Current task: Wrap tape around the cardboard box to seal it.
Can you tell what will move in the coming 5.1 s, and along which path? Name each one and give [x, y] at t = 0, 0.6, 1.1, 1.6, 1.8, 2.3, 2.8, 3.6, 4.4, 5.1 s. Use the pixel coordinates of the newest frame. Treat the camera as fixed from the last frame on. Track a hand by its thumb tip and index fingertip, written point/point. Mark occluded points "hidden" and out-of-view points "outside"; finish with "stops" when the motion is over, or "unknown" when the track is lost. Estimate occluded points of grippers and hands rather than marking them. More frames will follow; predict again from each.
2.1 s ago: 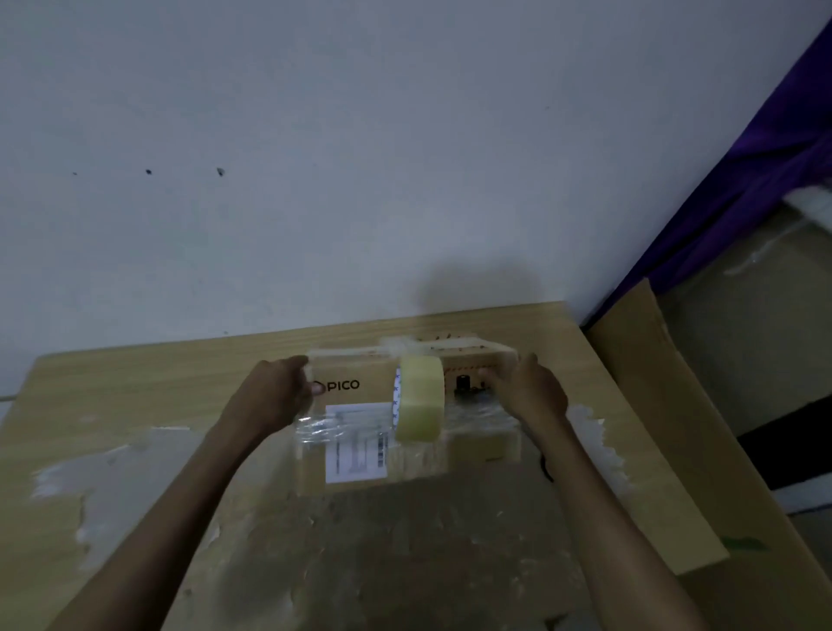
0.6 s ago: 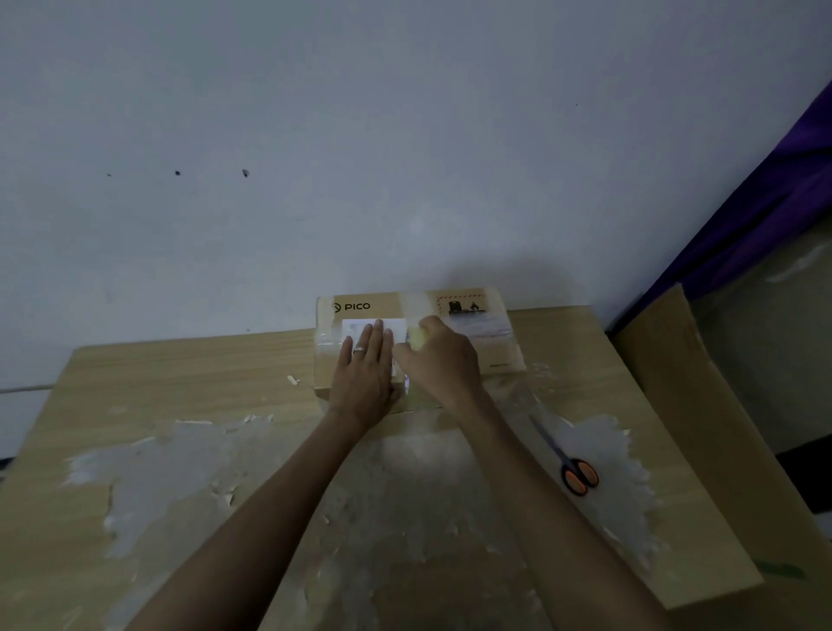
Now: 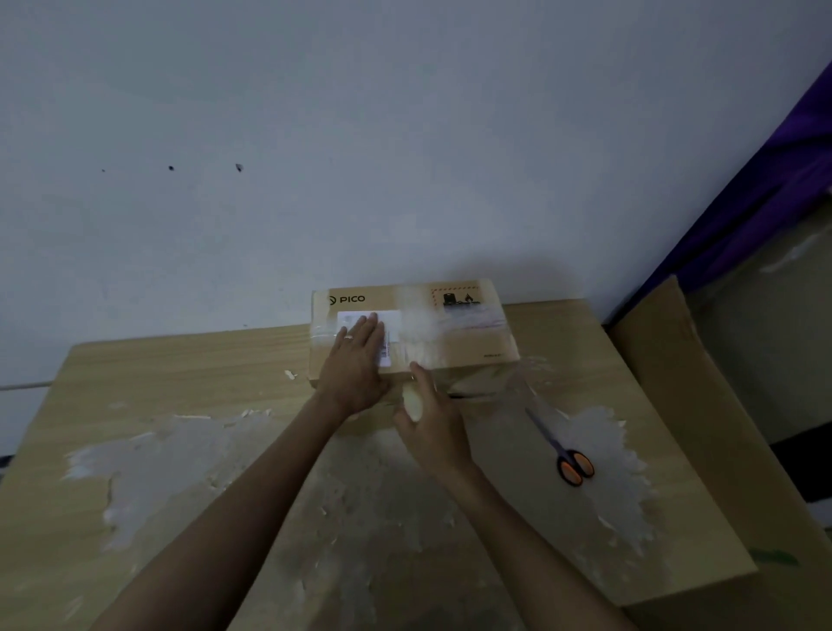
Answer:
cardboard box: [411, 338] [409, 342] [416, 408] [412, 388] [416, 390] stops
roll of clear packing tape: [415, 401] [418, 324] [418, 324] [418, 324] [418, 324] [426, 330] [422, 354] [420, 358] stops
orange-handled scissors: [563, 453] [563, 453] [563, 453] [563, 453] [563, 453] [563, 453] [562, 449] [561, 444] [517, 329] [454, 329]
left hand: [390, 379]/[379, 318] [336, 371]/[319, 357] [332, 329]/[314, 358] [361, 322]/[336, 344] [376, 327]/[351, 336] [418, 322]/[424, 328] [414, 335]/[416, 317] [424, 318]/[412, 328] [424, 327]/[411, 321] [419, 324]/[412, 313]
right hand: [395, 407]/[412, 360] [480, 373]/[504, 362] [494, 340]/[525, 342] [433, 369]/[476, 321] [441, 383]/[480, 333] [444, 384]/[481, 337] [490, 358]/[496, 355] [566, 458]/[567, 464] [517, 349]/[511, 323] [465, 356]/[449, 332]

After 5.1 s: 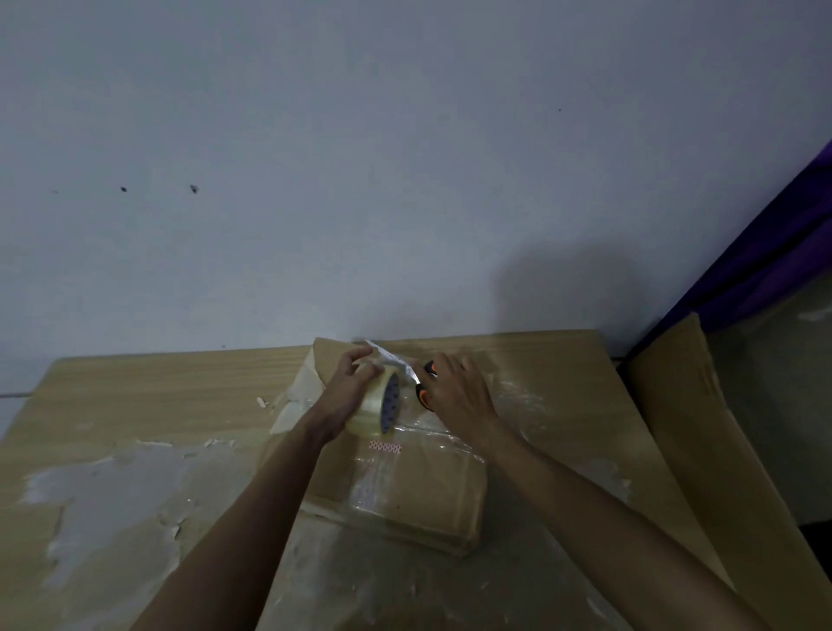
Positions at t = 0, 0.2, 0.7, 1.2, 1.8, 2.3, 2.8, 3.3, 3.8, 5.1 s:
roll of clear packing tape: [377, 398] [374, 400] [395, 396] [471, 389] [457, 389] [364, 367] [323, 377] [334, 405] [404, 404] [403, 421]
orange-handled scissors: [413, 375] [413, 377] [499, 358] [541, 450] [539, 454] [545, 460] [550, 465] stops
left hand: [379, 364]/[374, 350] [374, 368]/[377, 352] [399, 362]/[405, 345] [485, 355]/[493, 344] [472, 353]/[483, 346] [371, 327]/[386, 319] [326, 336]/[339, 327] [353, 384]/[364, 339] [402, 381]/[401, 389] [423, 402]/[382, 407]
right hand: [436, 399]/[419, 371] [436, 402]/[422, 373] [495, 385]/[505, 358] [547, 460]/[556, 458] [539, 452]/[547, 448] [407, 366]/[408, 338] [365, 393]/[370, 367] [361, 367]/[365, 377] [447, 391]/[446, 403] [471, 414]/[497, 399]

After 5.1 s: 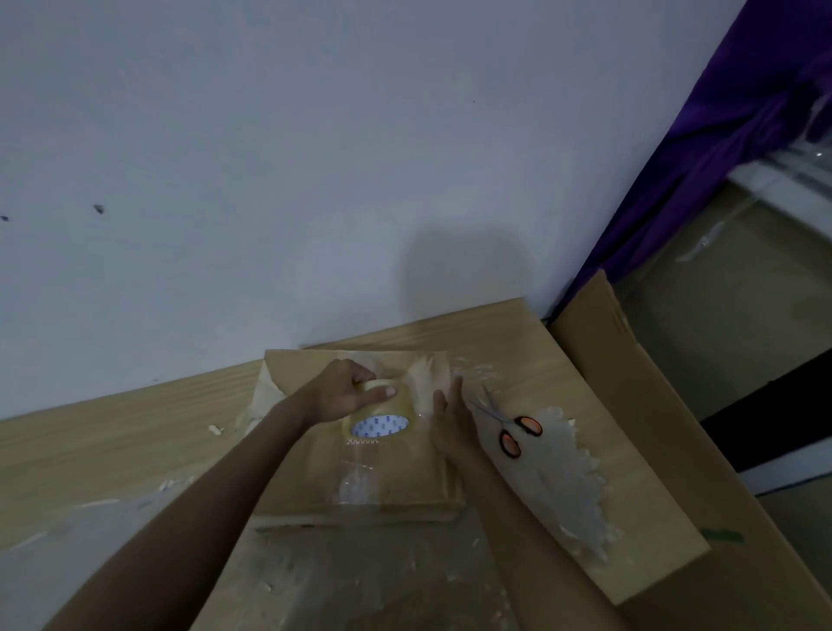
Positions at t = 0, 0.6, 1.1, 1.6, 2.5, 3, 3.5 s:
cardboard box: [359, 436] [341, 436] [336, 438] [325, 435] [315, 429] stops
roll of clear packing tape: [378, 411] [290, 435] [162, 413] [121, 396] [20, 389] [58, 445] [70, 444]
left hand: [396, 388]/[359, 402] [368, 387]/[328, 412] [301, 383]/[273, 396] [267, 377]/[220, 387] [190, 383]/[151, 399] [180, 421]/[164, 444] [179, 429]/[194, 421]
right hand: [438, 392]/[457, 373] [423, 387]/[450, 371] [423, 384]/[451, 365] [349, 386]/[359, 361] [320, 388]/[329, 360] [319, 390]/[330, 361] [193, 534]/[199, 488]

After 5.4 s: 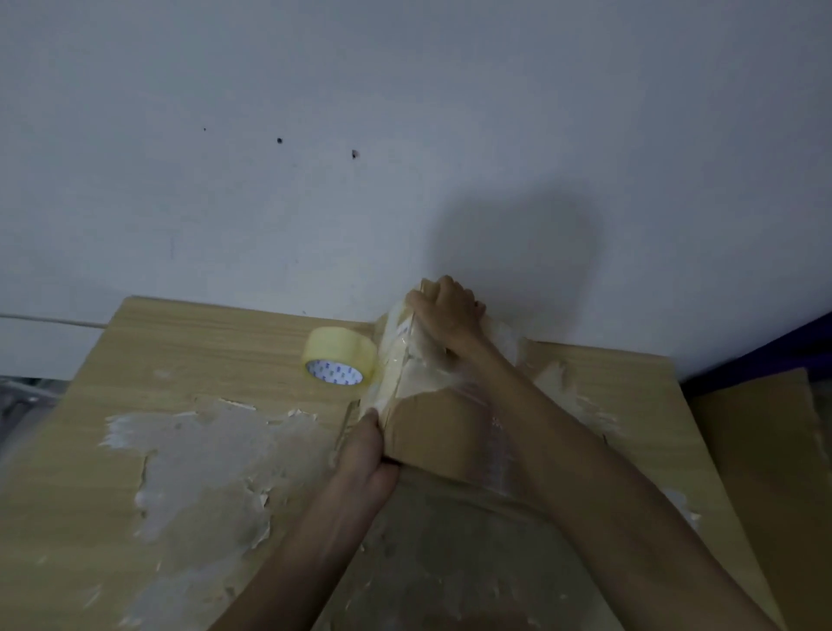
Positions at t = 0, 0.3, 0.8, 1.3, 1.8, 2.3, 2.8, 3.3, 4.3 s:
cardboard box: [449, 403] [440, 383] [484, 380] [500, 391] [555, 411] [555, 411] [585, 415] [593, 419] [635, 421]
roll of clear packing tape: [339, 356] [339, 356] [339, 356] [544, 319] [675, 356] [532, 345] [513, 360] [500, 386] [569, 376]
left hand: [379, 410]/[394, 412] [416, 391]/[369, 425] [504, 431]/[432, 398] [467, 310]/[422, 273] [572, 339]/[550, 323] [456, 322]/[475, 310] [457, 344]/[470, 332] [453, 381]/[465, 359] [502, 451]/[519, 465]
right hand: [416, 291]/[433, 296] [469, 255]/[468, 278] [527, 287]/[533, 257] [559, 297]/[585, 269] [642, 336]/[663, 320] [630, 344]/[667, 312] [521, 370]/[568, 314] [531, 376]/[577, 315] [673, 376]/[692, 340]

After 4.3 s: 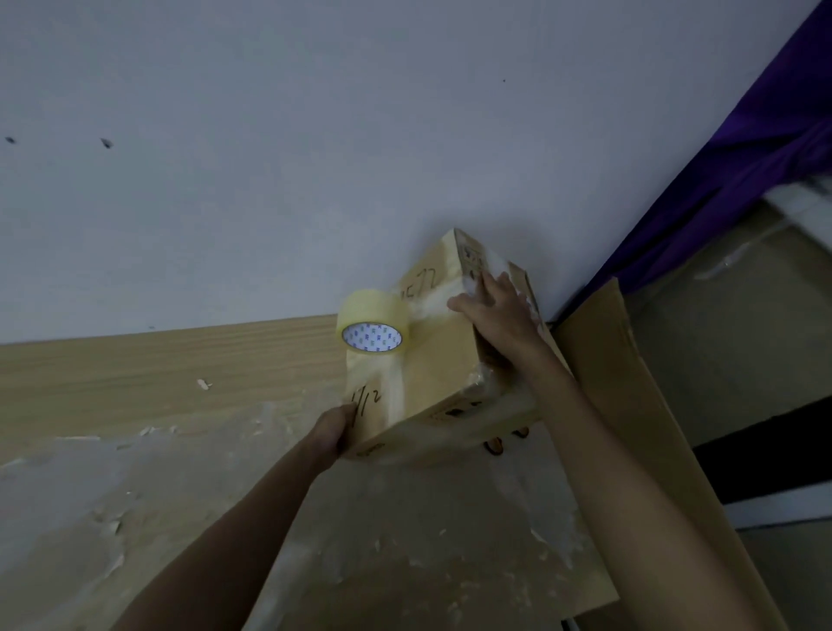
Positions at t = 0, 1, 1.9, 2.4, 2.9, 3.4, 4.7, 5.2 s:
cardboard box: [449, 351] [320, 395] [334, 406] [330, 403] [329, 401] [326, 398] [316, 397] [317, 395]
roll of clear packing tape: [373, 323] [373, 323] [356, 369] [320, 365] [214, 370] [140, 404] [174, 426] [169, 423]
left hand: [355, 412]/[368, 421] [231, 422]/[204, 436] [334, 394]/[329, 359] [311, 392]/[307, 358] [230, 385]/[240, 353] [165, 395]/[171, 394] [184, 436]/[162, 421] [206, 486]/[216, 482]
right hand: [448, 299]/[479, 266] [391, 352]/[380, 350] [404, 364]/[416, 337] [384, 372]/[394, 342] [319, 356]/[332, 340] [287, 369]/[310, 338] [193, 439]/[242, 363] [214, 427]/[215, 376]

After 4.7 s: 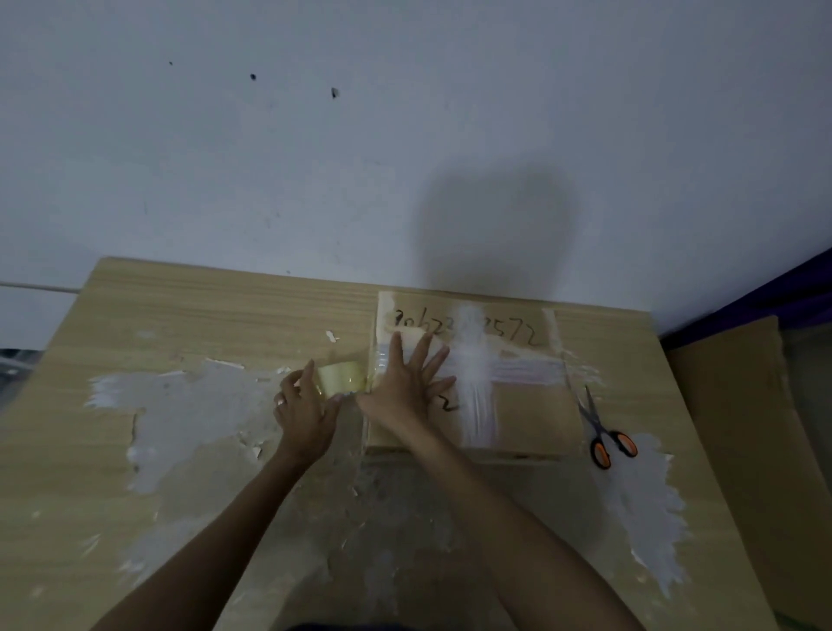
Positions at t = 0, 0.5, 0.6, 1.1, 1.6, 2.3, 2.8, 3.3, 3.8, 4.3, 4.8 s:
cardboard box: [468, 380] [471, 378] [472, 379] [483, 366] [485, 357] [516, 368] [524, 369] [521, 366] [523, 365] [520, 364] [537, 366]
roll of clear packing tape: [339, 379] [335, 375] [335, 375] [335, 375] [335, 375] [335, 375] [508, 268] [413, 279] [393, 305] [403, 345] [407, 338]
left hand: [346, 389]/[311, 368] [342, 436]/[350, 434] [351, 436]/[358, 444] [371, 411]/[371, 411] [407, 360]/[392, 365] [490, 327]/[435, 316] [509, 279]/[513, 259] [418, 285]/[450, 247] [383, 314]/[411, 278] [387, 363]/[404, 336] [398, 369]/[396, 309]
right hand: [352, 394]/[398, 330] [371, 388]/[375, 338] [370, 386]/[373, 341] [408, 351]/[423, 297] [493, 332]/[490, 264] [579, 352]/[552, 298] [571, 332]/[567, 298] [564, 330]/[564, 296] [556, 296]/[579, 293] [552, 297]/[581, 293] [477, 328]/[529, 277]

